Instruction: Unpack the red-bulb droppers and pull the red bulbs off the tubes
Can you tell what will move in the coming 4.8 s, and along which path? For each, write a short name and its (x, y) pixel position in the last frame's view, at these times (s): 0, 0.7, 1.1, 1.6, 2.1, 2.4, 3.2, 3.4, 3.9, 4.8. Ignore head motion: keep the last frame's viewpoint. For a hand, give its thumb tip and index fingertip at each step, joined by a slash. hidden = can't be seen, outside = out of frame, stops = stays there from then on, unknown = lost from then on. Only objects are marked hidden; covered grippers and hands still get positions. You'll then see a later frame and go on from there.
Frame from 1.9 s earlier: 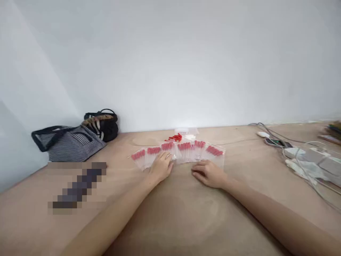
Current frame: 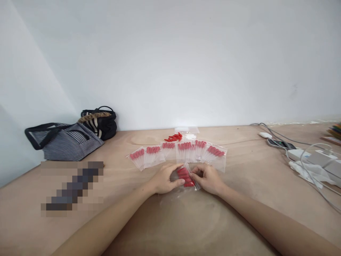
clear zip bag of droppers: (182, 179) (176, 189) (171, 193) (172, 196) (170, 198) (172, 198) (175, 195) (175, 195) (176, 194) (180, 180)
clear zip bag of droppers: (185, 151) (185, 151) (185, 151) (185, 150) (207, 151) stops
clear zip bag of droppers: (200, 149) (200, 149) (200, 149) (201, 147) (223, 146) (222, 149) stops
clear zip bag of droppers: (215, 156) (215, 156) (215, 156) (217, 156) (242, 158) stops
left hand: (184, 181)/(185, 165) (185, 170)/(193, 164) (185, 174)/(185, 176) (188, 175)/(189, 181) (189, 180)/(188, 184) (188, 176)/(187, 180) (187, 170)/(188, 178) (187, 171)/(188, 178) (187, 172)/(187, 180) (178, 184)/(181, 168)
right hand: (191, 173)/(193, 178) (189, 179)/(188, 167) (187, 179)/(188, 166) (183, 164)/(181, 153) (206, 162)/(204, 153) (194, 175)/(198, 182) (189, 176)/(195, 186) (187, 176)/(193, 185) (191, 176)/(193, 184) (187, 185)/(190, 182)

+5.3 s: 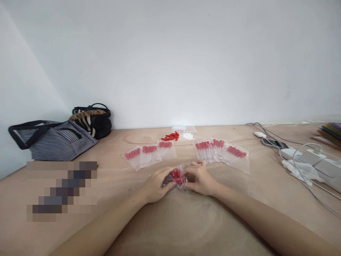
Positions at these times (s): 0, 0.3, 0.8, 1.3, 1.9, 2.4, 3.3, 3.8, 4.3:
pair of red-bulb droppers: hidden hidden (194, 174) (202, 165) (191, 149) (191, 152) (194, 156) stops
left hand: (175, 182)/(179, 169) (173, 184)/(178, 169) (170, 183)/(175, 170) (167, 182)/(172, 169) (167, 182)/(172, 169) (167, 181)/(173, 169) (168, 181)/(173, 169) (172, 185)/(177, 172) (172, 186)/(176, 172)
right hand: (181, 186)/(183, 181) (185, 182)/(186, 180) (197, 177)/(197, 171) (202, 167)/(202, 168) (193, 151)/(193, 154) (194, 155)/(194, 156) (193, 166)/(193, 167) (182, 186)/(184, 180) (182, 187)/(183, 183)

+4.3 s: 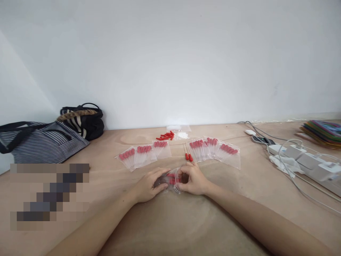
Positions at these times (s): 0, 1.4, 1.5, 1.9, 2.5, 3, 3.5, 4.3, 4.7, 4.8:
red-bulb dropper: (179, 180) (202, 165) (203, 155) (187, 150) (190, 154) stops
pair of red-bulb droppers: hidden (182, 177) (182, 177) (182, 177) (182, 176) (173, 174) (185, 175) (198, 163) (190, 151) (190, 151)
left hand: (167, 185)/(171, 171) (162, 184)/(167, 170) (162, 184)/(166, 170) (162, 184)/(167, 170) (162, 184)/(167, 170) (163, 184)/(167, 169) (163, 185)/(167, 170) (159, 183)/(164, 170) stops
right hand: (177, 186)/(178, 182) (204, 167)/(202, 168) (204, 158)/(203, 160) (183, 152)/(186, 151) (182, 181)/(182, 179) (168, 179)/(174, 177) (184, 182)/(186, 174) (195, 160)/(199, 167) (188, 152)/(194, 159) (188, 151)/(194, 158)

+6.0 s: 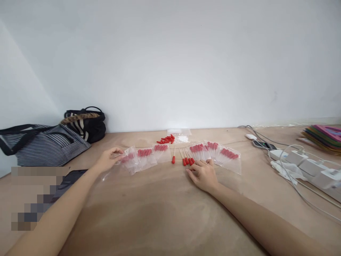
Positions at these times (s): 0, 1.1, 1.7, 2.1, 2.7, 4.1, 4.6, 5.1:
clear zip bag of droppers: (145, 159) (157, 185) (172, 187) (171, 187) (163, 194) (163, 197) (169, 191) (168, 192)
left hand: (126, 154)/(123, 154) (150, 203)/(153, 208) (175, 198)/(174, 171) (172, 195)/(176, 171) (177, 180)/(179, 181) (175, 181)/(176, 190) (169, 201)/(175, 177) (170, 203)/(174, 178)
right hand: (189, 168)/(191, 172) (186, 166)/(186, 168) (184, 181)/(179, 182) (180, 184)/(179, 183) (179, 183)/(185, 188) unknown

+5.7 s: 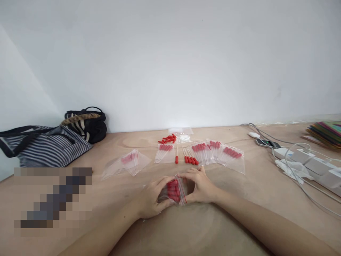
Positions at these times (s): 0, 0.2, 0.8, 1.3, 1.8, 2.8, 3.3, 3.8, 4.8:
red-bulb dropper: hidden hidden hidden (174, 183) (187, 175) (188, 151) (180, 157) stops
red-bulb dropper: hidden hidden hidden hidden (187, 179) (186, 182) (186, 182) (190, 182) (187, 158)
left hand: (173, 202)/(177, 179) (172, 202)/(174, 178) (172, 199)/(175, 178) (172, 198)/(176, 178) (169, 196)/(170, 175) stops
right hand: (181, 208)/(176, 179) (178, 202)/(176, 183) (176, 188)/(176, 186) (178, 186)/(176, 186) (190, 178)/(189, 175) (190, 155)/(187, 154) (182, 163)/(181, 164) (193, 186)/(193, 185) (182, 183)/(181, 180)

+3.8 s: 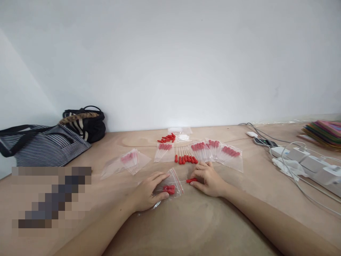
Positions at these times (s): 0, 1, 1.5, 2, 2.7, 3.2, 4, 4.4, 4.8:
clear zip bag of droppers: (167, 186) (167, 186) (167, 186) (168, 186) (169, 185) (167, 183) (116, 179) (106, 184) (106, 184)
clear zip bag of droppers: (134, 161) (134, 161) (134, 161) (134, 161) (134, 161) (134, 161) (134, 161) (133, 157) (147, 163)
red-bulb dropper: (189, 181) (186, 157) (186, 157) (186, 157) (186, 157) hidden hidden hidden hidden
bunch of red-bulb droppers: (168, 189) (168, 189) (174, 186) (189, 178) (200, 170) (189, 152) (187, 157) stops
left hand: (168, 194)/(171, 176) (168, 194)/(170, 175) (169, 192)/(171, 175) (168, 192)/(171, 174) (168, 192)/(170, 172) (168, 189)/(160, 185) (128, 158)/(126, 156) (146, 158)/(148, 164) (152, 170)/(153, 171)
right hand: (192, 184)/(192, 183) (181, 182)/(181, 179) (175, 193)/(173, 188) (191, 181)/(187, 174) (200, 171)/(200, 173) (190, 154)/(190, 157) (186, 160)/(188, 156) (190, 160)/(189, 157) (187, 156)/(187, 157)

